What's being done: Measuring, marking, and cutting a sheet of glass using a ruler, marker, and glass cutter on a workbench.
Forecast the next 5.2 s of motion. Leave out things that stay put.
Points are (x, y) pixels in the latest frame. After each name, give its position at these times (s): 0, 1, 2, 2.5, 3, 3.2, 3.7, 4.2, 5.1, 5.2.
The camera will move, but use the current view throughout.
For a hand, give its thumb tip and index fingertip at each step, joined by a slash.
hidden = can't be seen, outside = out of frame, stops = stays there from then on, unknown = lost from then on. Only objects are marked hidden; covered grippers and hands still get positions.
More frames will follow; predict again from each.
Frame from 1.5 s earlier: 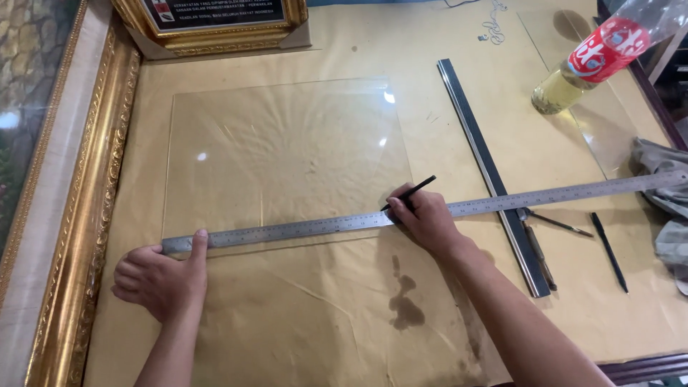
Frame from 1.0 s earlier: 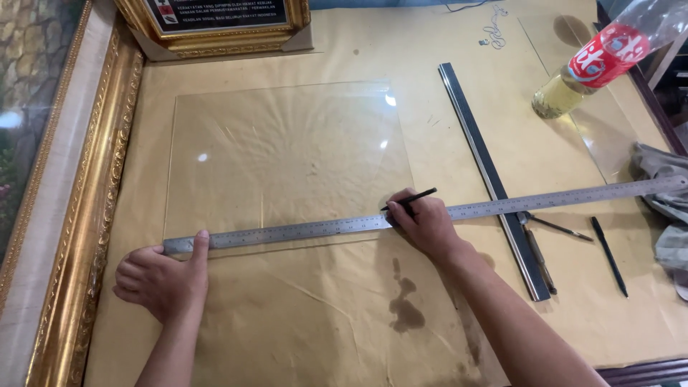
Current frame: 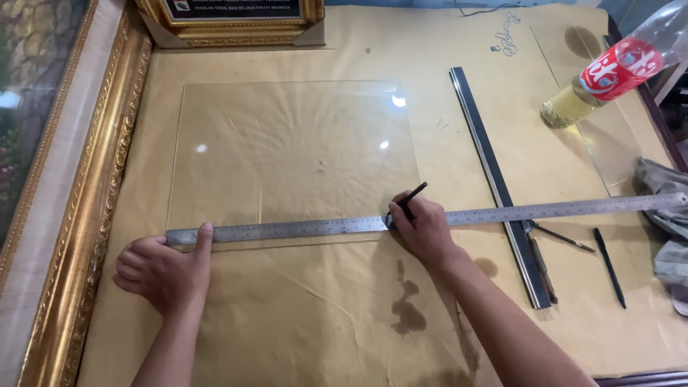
long steel ruler: (428, 219) (429, 221) (426, 222) (410, 216) (399, 212) (407, 214) (410, 218) (396, 222) (392, 222) (398, 222)
dark green marker: (407, 198) (410, 199) (515, 168) (652, 273) (646, 279) stops
black pen: (609, 268) (609, 268) (609, 268) (609, 268) (659, 253) (537, 196) (443, 193) (431, 194) (430, 199) (436, 205)
right hand: (394, 206)/(397, 209) (394, 206)/(400, 215) (496, 194)/(500, 205) (642, 279)/(665, 292) (643, 258)/(626, 270) (498, 206)/(505, 203) (412, 180)/(406, 194) (402, 199)/(397, 198) (404, 206)/(397, 203) (405, 195)/(399, 192)

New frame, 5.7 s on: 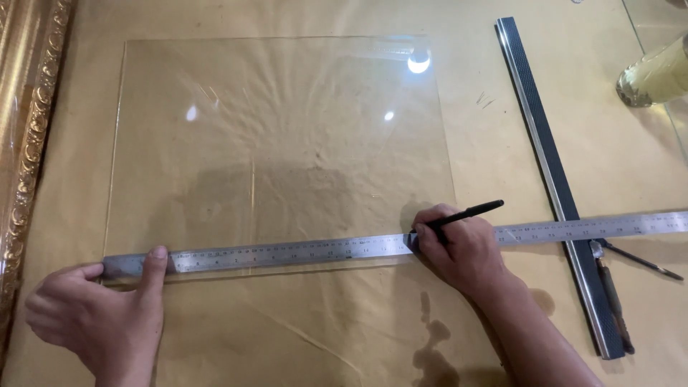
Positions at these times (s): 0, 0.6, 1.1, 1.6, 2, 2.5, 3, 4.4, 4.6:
long steel ruler: (406, 244) (404, 245) (406, 246) (404, 245) (424, 240) (460, 239) (458, 236) (451, 237) (451, 237)
black pen: (458, 217) (457, 220) (457, 219) (456, 222) (506, 242) (440, 310) (497, 271) (459, 217) (459, 219)
right hand: (424, 228)/(421, 225) (423, 224)/(418, 222) (425, 229)/(420, 232) (421, 225)/(416, 222) (451, 239)/(445, 245) (413, 323)/(409, 328) (441, 268)/(436, 264) (423, 226)/(419, 227) (424, 227)/(420, 226)

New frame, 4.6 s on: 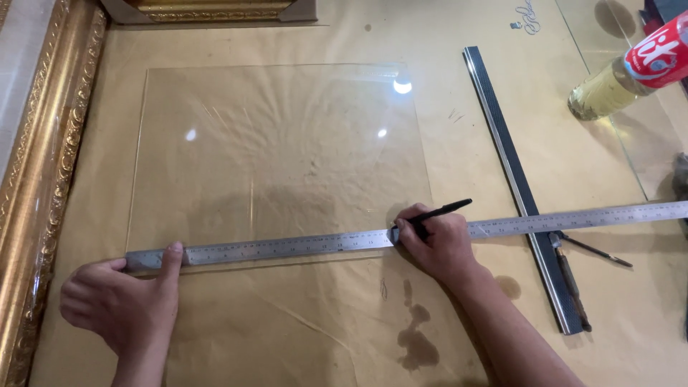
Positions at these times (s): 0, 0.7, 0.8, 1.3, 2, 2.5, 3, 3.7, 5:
long steel ruler: (430, 232) (432, 237) (430, 240) (600, 77) (419, 5) (406, 71) (424, 83) (413, 88) (413, 89)
black pen: (433, 213) (493, 237) (484, 237) outside outside (430, 81) (427, 22) (400, 39) (407, 32)
left hand: (179, 246)/(113, 268) (173, 251)/(105, 272) (168, 250)/(102, 269) outside/(4, 156) (105, 59)/(94, 83) (167, 93)/(124, 95) (175, 87)/(137, 90) (176, 84)/(140, 95) (176, 86)/(139, 98)
right hand: (403, 220)/(400, 220) (479, 238)/(475, 220) (474, 237)/(466, 225) (680, 58)/(654, 47) (432, 13)/outside (413, 81)/(417, 67) (409, 8)/(388, 14) (377, 51)/(379, 65) (381, 40)/(379, 44)

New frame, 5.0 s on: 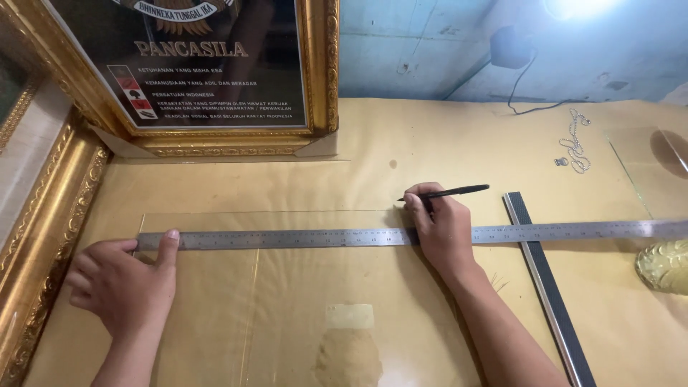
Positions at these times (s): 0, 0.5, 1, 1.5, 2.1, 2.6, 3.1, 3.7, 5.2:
long steel ruler: (446, 234) (447, 234) (445, 235) (445, 235) (450, 234) (446, 229) (460, 156) outside outside
black pen: (444, 192) (439, 193) (429, 197) (429, 199) (445, 193) (459, 234) (485, 179) outside outside
left hand: (173, 236)/(129, 251) (173, 237)/(129, 250) (173, 236)/(129, 250) (173, 237)/(130, 250) (172, 235)/(128, 249) (163, 240)/(122, 254) outside outside outside
right hand: (413, 197)/(409, 199) (409, 197)/(407, 200) (406, 207)/(408, 224) (405, 208)/(405, 223) (416, 200)/(414, 214) (455, 246)/(454, 242) (465, 194)/(464, 180) unknown

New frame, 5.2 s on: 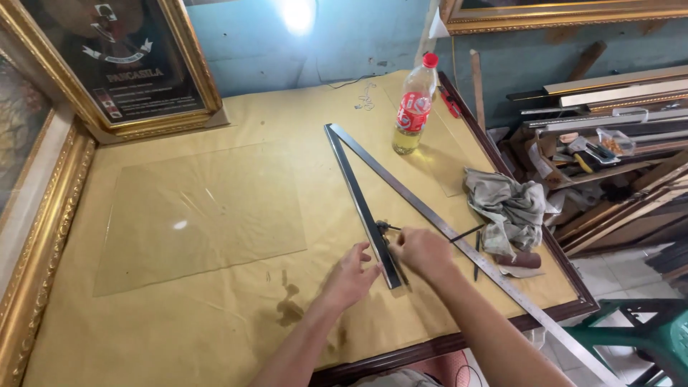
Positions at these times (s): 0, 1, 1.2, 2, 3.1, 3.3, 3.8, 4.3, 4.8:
black straightedge bar: (362, 204) (294, 188) (279, 193) (285, 216) (282, 213) (281, 213) (280, 212) (279, 211) (273, 206)
left hand: (383, 266)/(368, 245) (248, 256)/(251, 244) (245, 230)/(246, 221) (257, 189)/(252, 164) (252, 186)/(249, 162) (253, 187)/(249, 162) (251, 185)/(247, 161) (248, 183)/(243, 159) (250, 203)/(243, 160)
right hand: (392, 244)/(401, 248) (262, 268)/(275, 243) (244, 267)/(262, 239) (264, 286)/(267, 255) (258, 286)/(266, 260) (258, 288)/(266, 259) (257, 282)/(263, 257) (256, 283)/(263, 257) (248, 287)/(253, 267)

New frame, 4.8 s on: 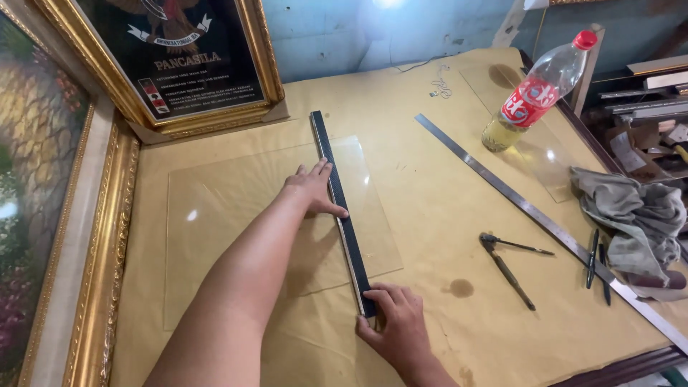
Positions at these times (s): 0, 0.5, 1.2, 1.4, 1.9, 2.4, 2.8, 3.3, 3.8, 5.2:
wooden-handled glass cutter: (507, 271) (507, 271) (507, 271) (507, 271) (507, 271) (507, 271) (507, 271) (507, 271) (507, 271) (337, 147)
right hand: (361, 320)/(367, 296) (363, 319)/(366, 297) (363, 319)/(366, 296) (363, 319)/(367, 296) (363, 321)/(368, 299) (365, 319)/(370, 298) (364, 320)/(370, 297) (366, 319)/(368, 299) (364, 318)/(371, 295) (340, 157)/(338, 148)

